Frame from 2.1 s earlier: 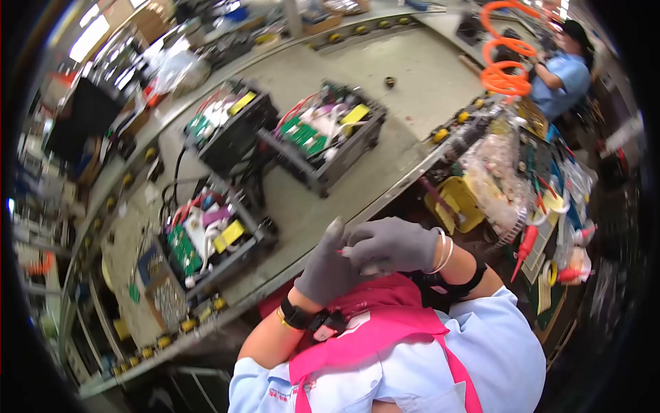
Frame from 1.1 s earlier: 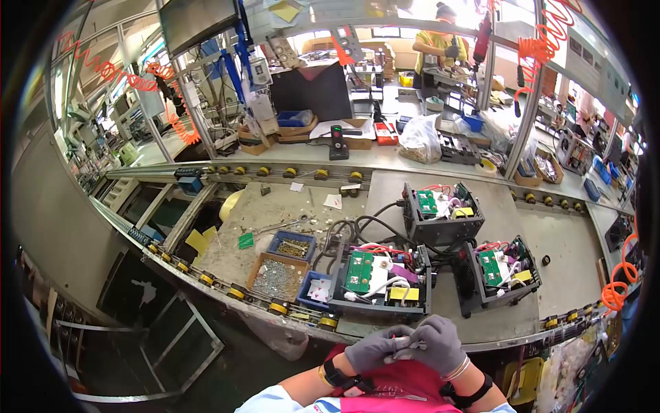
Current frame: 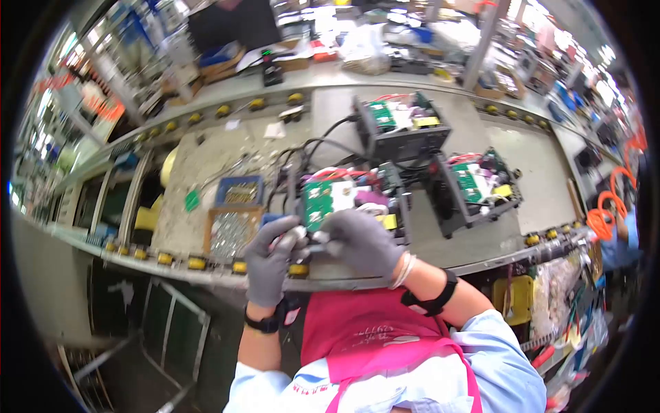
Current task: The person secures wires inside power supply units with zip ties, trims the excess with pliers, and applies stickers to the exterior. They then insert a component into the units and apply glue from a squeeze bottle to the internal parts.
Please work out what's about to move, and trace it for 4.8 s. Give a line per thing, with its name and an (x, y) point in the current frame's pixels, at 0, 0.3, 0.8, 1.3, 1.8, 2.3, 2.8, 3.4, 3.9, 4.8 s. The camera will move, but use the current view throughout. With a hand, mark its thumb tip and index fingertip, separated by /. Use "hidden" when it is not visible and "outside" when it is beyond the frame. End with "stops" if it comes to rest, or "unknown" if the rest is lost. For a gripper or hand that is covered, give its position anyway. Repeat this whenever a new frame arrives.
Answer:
left hand: (292, 233)/(294, 221) (298, 223)/(303, 218) (305, 214)/(309, 232) (310, 213)/(312, 236) (320, 218)/(321, 234) (395, 221)/(398, 201) (474, 187)/(476, 183) (482, 191)/(482, 187) (483, 201)/(485, 195) (392, 95)/(392, 100)
right hand: (326, 244)/(326, 231) (329, 249)/(327, 232) (333, 240)/(333, 226) (329, 244)/(331, 231) (329, 244)/(335, 233) (484, 220)/(483, 194) (485, 208)/(488, 198) (483, 207)/(489, 197) (480, 211)/(485, 202) (408, 130)/(394, 128)

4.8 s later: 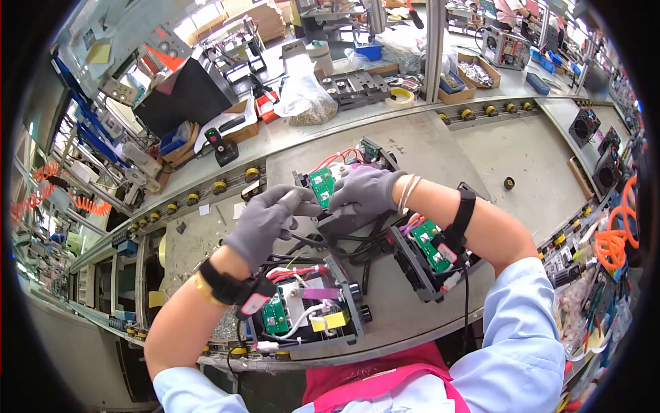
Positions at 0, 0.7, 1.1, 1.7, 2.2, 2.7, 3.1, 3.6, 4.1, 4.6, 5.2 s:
open black power supply unit: (433, 253) (433, 253) (433, 253) (433, 253) (433, 253) (433, 253) (433, 253) (433, 253) (433, 253) (433, 253) (450, 249)
left hand: (300, 198)/(306, 196) (318, 201)/(323, 191) (315, 187)/(328, 194) (318, 186)/(329, 195) (325, 192)/(332, 200) (337, 216)/(345, 204) (347, 221)/(337, 214) (354, 224)/(346, 190) (374, 219)/(357, 213) (352, 249)/(356, 224) (464, 306)/(472, 288)
right hand: (347, 208)/(332, 209) (341, 196)/(339, 189) (342, 197)/(339, 187) (342, 199)/(339, 190) (338, 204)/(339, 197) (381, 204)/(375, 190) (369, 208)/(367, 199) (380, 213)/(365, 172) (384, 212)/(359, 186) (408, 214)/(384, 182) (475, 279)/(481, 261)

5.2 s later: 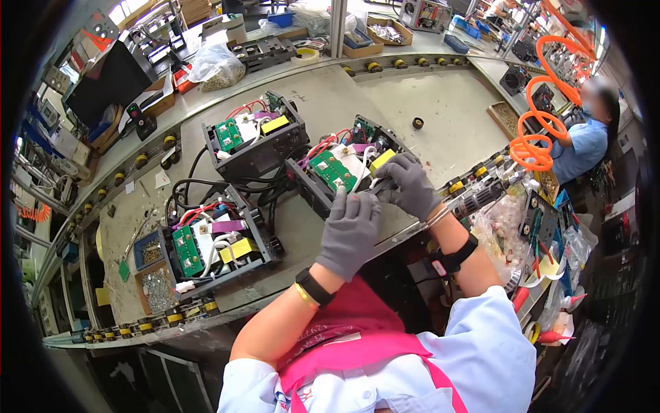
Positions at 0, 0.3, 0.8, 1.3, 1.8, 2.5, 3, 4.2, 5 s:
open black power supply unit: (349, 170) (349, 182) (346, 188) (343, 187) (343, 187) (335, 192) stops
left hand: (369, 217)/(373, 197) (352, 224)/(350, 211) (352, 231)/(352, 181) (364, 228)/(367, 202) (356, 227)/(357, 216) (290, 274)/(278, 253) (213, 294)/(206, 280) (214, 293)/(207, 268) (229, 287)/(213, 261)
right hand: (379, 195)/(380, 174) (366, 222)/(372, 207) (368, 227)/(364, 179) (372, 225)/(355, 184) (368, 228)/(370, 214) (314, 244)/(300, 222) (219, 255)/(213, 246) (236, 284)/(225, 271) (236, 277)/(208, 245)

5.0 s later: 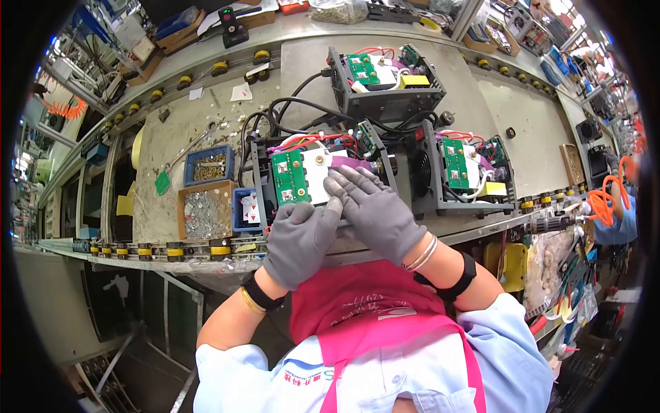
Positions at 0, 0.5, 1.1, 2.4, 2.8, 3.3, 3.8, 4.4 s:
open black power supply unit: (387, 83) (387, 83) (387, 83) (383, 59) (384, 63) (378, 64) stops
left hand: (337, 235)/(339, 201) (337, 231)/(328, 203) (333, 237)/(330, 212) (355, 59)/(346, 29) (363, 73)/(369, 35) (354, 66)/(374, 41) (353, 63)/(369, 46) (357, 61)/(367, 51)
right hand: (346, 224)/(331, 180) (349, 224)/(339, 178) (361, 228)/(345, 193) (420, 62)/(427, 43) (407, 66)/(426, 37) (405, 53)/(410, 28) (404, 52)/(407, 33) (413, 52)/(417, 33)

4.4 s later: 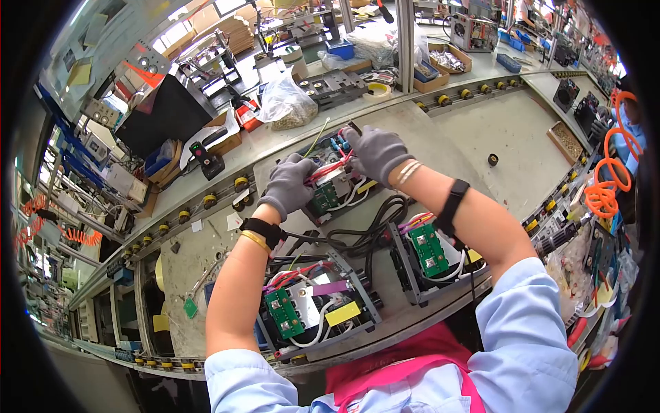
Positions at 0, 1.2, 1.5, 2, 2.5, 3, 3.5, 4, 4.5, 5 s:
open black power supply unit: (315, 308) (315, 308) (315, 308) (310, 304) (328, 335) (331, 333) (329, 330) (326, 333) (327, 329) (331, 328)
left hand: (309, 186)/(315, 171) (308, 187)/(312, 165) (262, 247)/(257, 219) (263, 299)/(262, 288) (311, 383)/(270, 355) (318, 372)/(284, 359) (329, 364)/(326, 348) (336, 367)/(333, 353) stops
right hand: (355, 154)/(352, 131) (350, 164)/(339, 147) (386, 235)/(368, 208) (347, 303)/(364, 260) (387, 326)/(392, 303) (380, 321)/(394, 293) (345, 321)/(348, 290) (359, 323)/(336, 304) (365, 317)/(343, 297) (368, 356)/(368, 332)

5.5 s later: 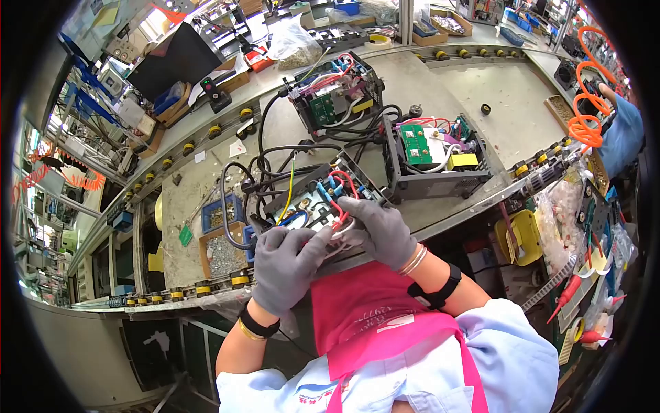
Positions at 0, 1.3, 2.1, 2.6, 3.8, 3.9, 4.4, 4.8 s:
open black power supply unit: (435, 155) (430, 158) (465, 172) (461, 173) (462, 174) (462, 174) (464, 172) (470, 172)
left hand: (321, 254)/(327, 231) (442, 209)/(440, 180) (476, 193)/(472, 167) (480, 196)/(482, 165) (458, 195)/(471, 168) (459, 194)/(472, 168) (459, 194)/(472, 166) (459, 188)/(475, 164)
right hand: (343, 232)/(345, 201) (466, 138)/(471, 143) (498, 182)/(522, 162) (485, 167)/(504, 136) (497, 173)/(504, 155) (497, 173)/(504, 155) (493, 173)/(504, 154) (493, 170)/(501, 154)

